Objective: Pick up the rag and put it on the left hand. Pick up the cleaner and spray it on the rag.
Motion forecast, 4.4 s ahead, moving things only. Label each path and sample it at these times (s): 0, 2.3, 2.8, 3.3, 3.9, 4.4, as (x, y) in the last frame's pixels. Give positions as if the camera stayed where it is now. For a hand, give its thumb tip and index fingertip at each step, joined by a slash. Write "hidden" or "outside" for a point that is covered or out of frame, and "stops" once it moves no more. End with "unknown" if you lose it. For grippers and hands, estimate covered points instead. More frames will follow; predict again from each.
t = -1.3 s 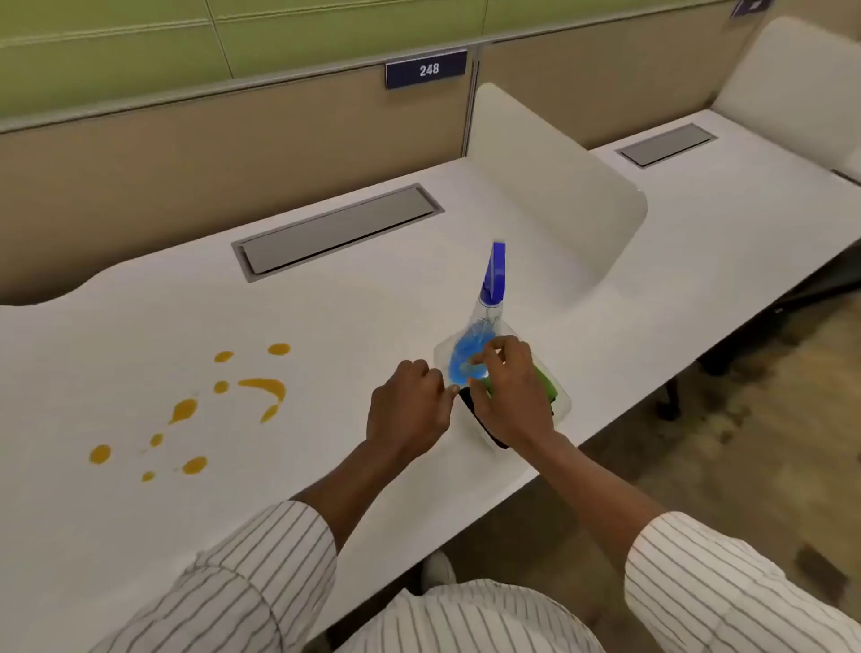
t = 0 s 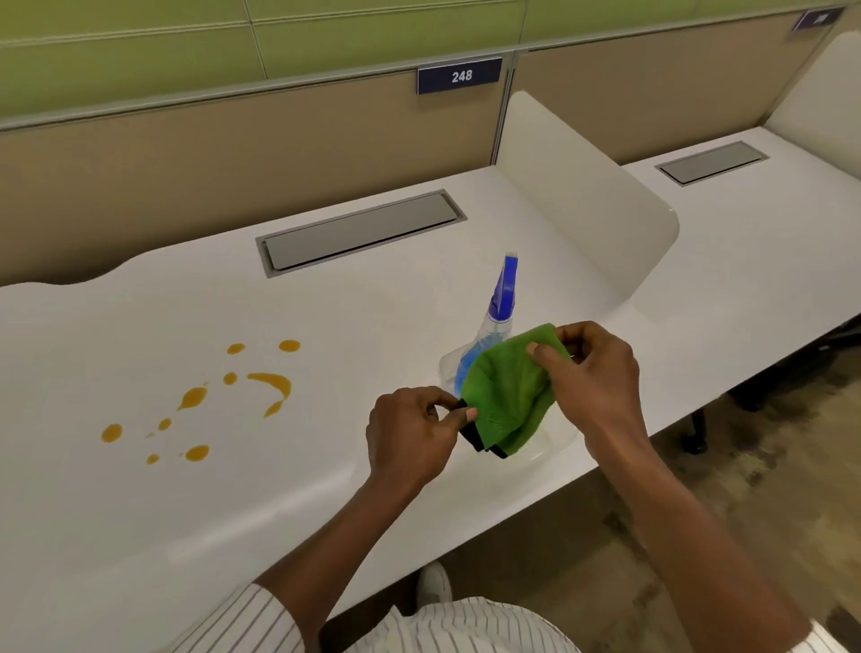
green rag with black trim: (511, 388) hidden (189, 446) (162, 454) (170, 466) (184, 472)
spray bottle of blue cleaner: (491, 327) (487, 343) (464, 335) (364, 443) (367, 449) (368, 408)
right hand: (537, 341)/(546, 340) (466, 298)/(489, 282) (423, 300)/(409, 281) (257, 453)/(285, 440) (233, 464)/(281, 436) (314, 394)/(300, 381)

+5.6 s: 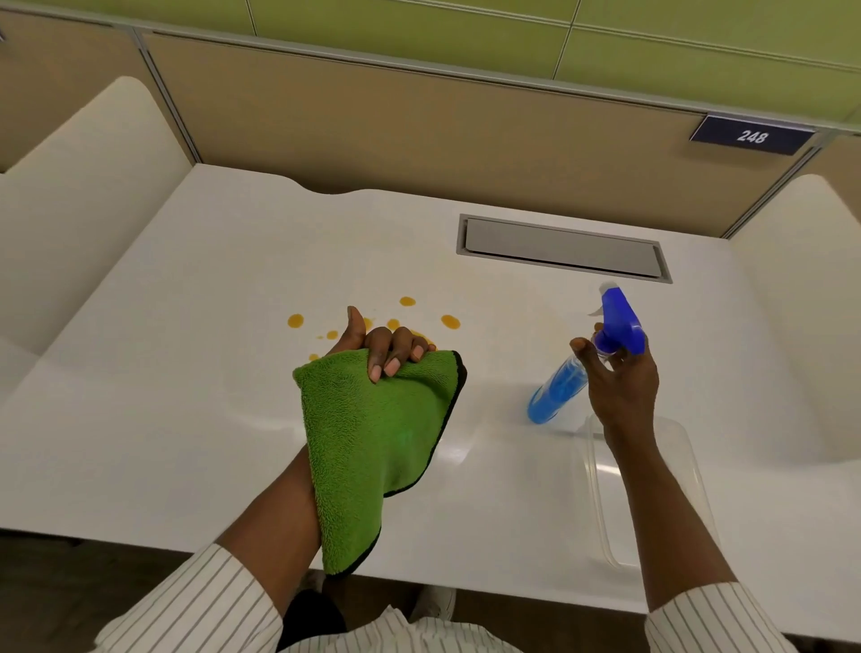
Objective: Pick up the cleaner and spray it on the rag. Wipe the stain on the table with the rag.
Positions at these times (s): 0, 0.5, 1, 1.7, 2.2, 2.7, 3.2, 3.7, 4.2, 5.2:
green rag with black trim: (374, 434) (343, 429) (314, 424) (376, 400) (356, 392) (369, 396) (417, 360) (377, 358) (407, 386) (417, 369)
spray bottle of blue cleaner: (584, 364) (556, 365) stops
right hand: (577, 340)/(602, 330) (434, 420)/(452, 394) (366, 401)/(365, 390) (362, 416)/(377, 416) (338, 433)/(325, 386) (345, 441)/(337, 393) (397, 395)/(393, 357) (362, 402)/(351, 360) (391, 435)/(382, 390) (418, 423)/(393, 376)

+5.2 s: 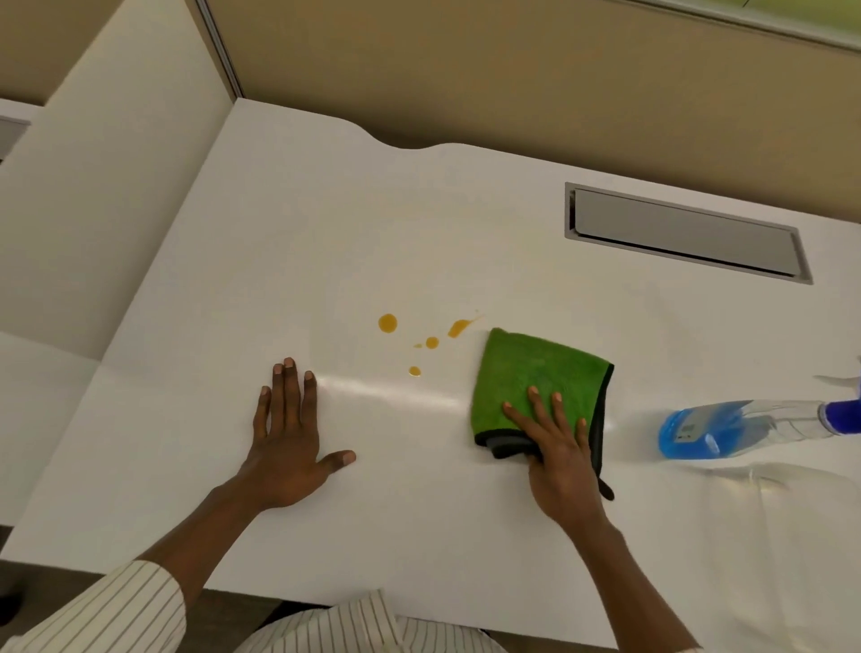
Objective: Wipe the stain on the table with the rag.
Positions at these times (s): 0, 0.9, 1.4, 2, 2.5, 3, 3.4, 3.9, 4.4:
green rag with black trim: (542, 394) (531, 351) (486, 366) (476, 323) (523, 348) (430, 356) (488, 311) (411, 356) (415, 292)
left hand: (353, 447)/(302, 379) (353, 448)/(301, 371) (355, 449)/(303, 370) (354, 449)/(300, 371) (355, 449)/(304, 370) (355, 447)/(301, 369) (355, 446)/(303, 369) (355, 447)/(302, 369) (326, 479)/(259, 415)
right hand: (543, 458)/(513, 402) (526, 403)/(501, 363) (486, 425)/(457, 377) (461, 373)/(441, 331) (514, 400)/(491, 357) (440, 414)/(402, 375) (478, 360)/(457, 322) (426, 413)/(385, 378) (401, 339)/(381, 305)

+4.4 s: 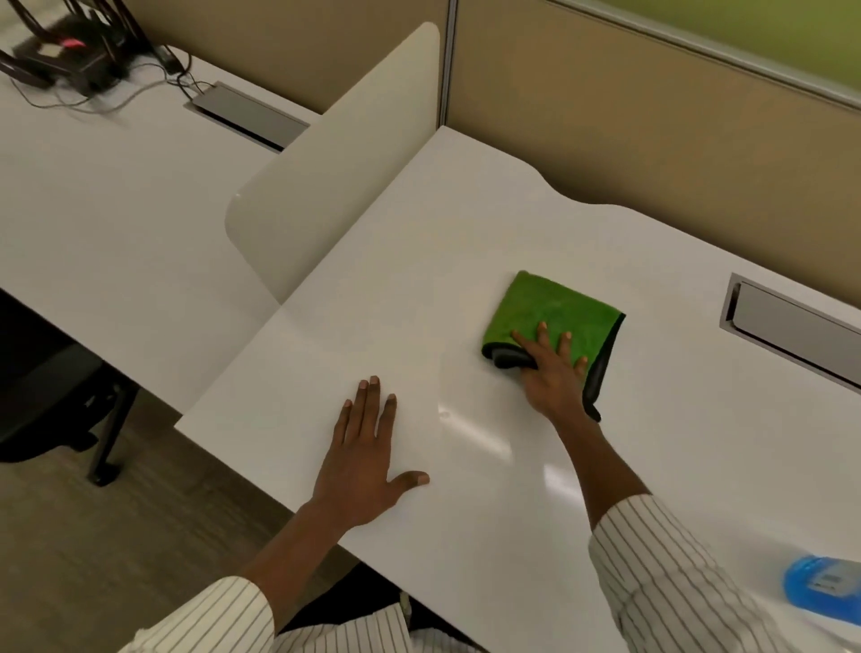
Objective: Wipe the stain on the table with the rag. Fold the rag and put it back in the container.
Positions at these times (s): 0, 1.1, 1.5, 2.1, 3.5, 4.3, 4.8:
green rag with black trim: (554, 330) (501, 416) (630, 465) (614, 463) (609, 553) (548, 513) (550, 498)
left hand: (430, 469)/(389, 390) (414, 469)/(383, 394) (439, 472)/(409, 396) (463, 488)/(430, 408) (572, 507)/(581, 496) (514, 445)/(524, 443) (488, 428)/(508, 412)
right hand: (526, 368)/(516, 332) (502, 482)/(472, 430) (607, 519)/(593, 461) (614, 534)/(586, 472) (681, 578)/(668, 539) (627, 539)/(626, 517) (681, 545)/(675, 513)

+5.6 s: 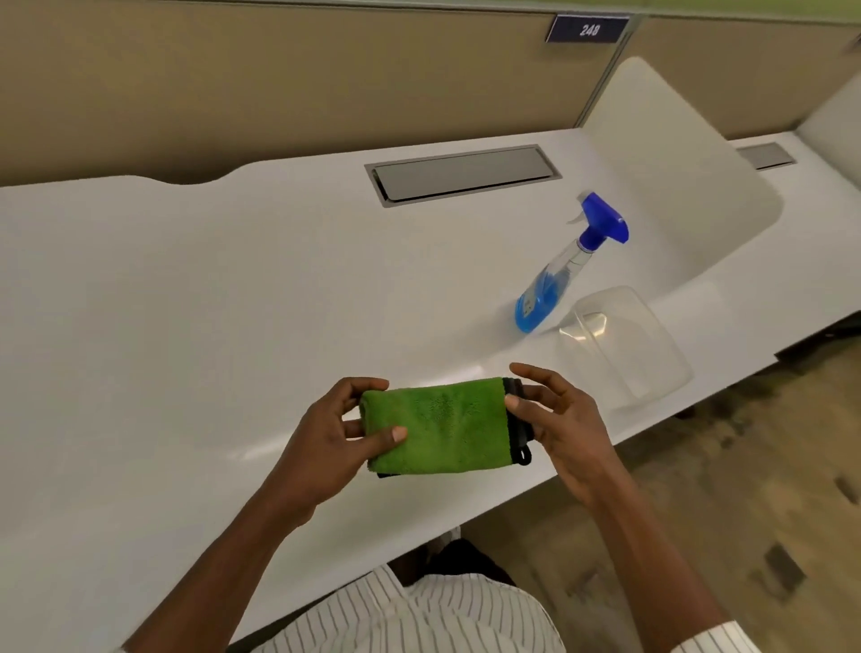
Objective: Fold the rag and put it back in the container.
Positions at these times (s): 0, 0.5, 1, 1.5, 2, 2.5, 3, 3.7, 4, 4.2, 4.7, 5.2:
green rag with black trim: (444, 427) (603, 382) (716, 342) (706, 343) (692, 347) (683, 347) (674, 349) (699, 345) stops
spray bottle of blue cleaner: (565, 269) (565, 269) (565, 269) (565, 269) (565, 269) (565, 269) (565, 269) (564, 264) (569, 257) (615, 231) (684, 251) (640, 283)
left hand: (404, 429)/(388, 385) (543, 396)/(525, 357) (662, 367)/(628, 334) (647, 360)/(616, 331) (646, 370)/(608, 340) (631, 359)/(599, 340) (624, 363)/(591, 352) (621, 364)/(606, 377) (624, 364)/(606, 380) stops
right hand: (510, 399)/(515, 368) (618, 376)/(633, 345) (695, 334)/(705, 311) (677, 340)/(683, 315) (674, 351)/(675, 328) (659, 354)/(663, 343) (661, 353)/(663, 355) (564, 288)/(570, 245) (570, 266)/(580, 235) (616, 240)/(633, 209) (683, 253)/(707, 229) (638, 283)/(657, 266)

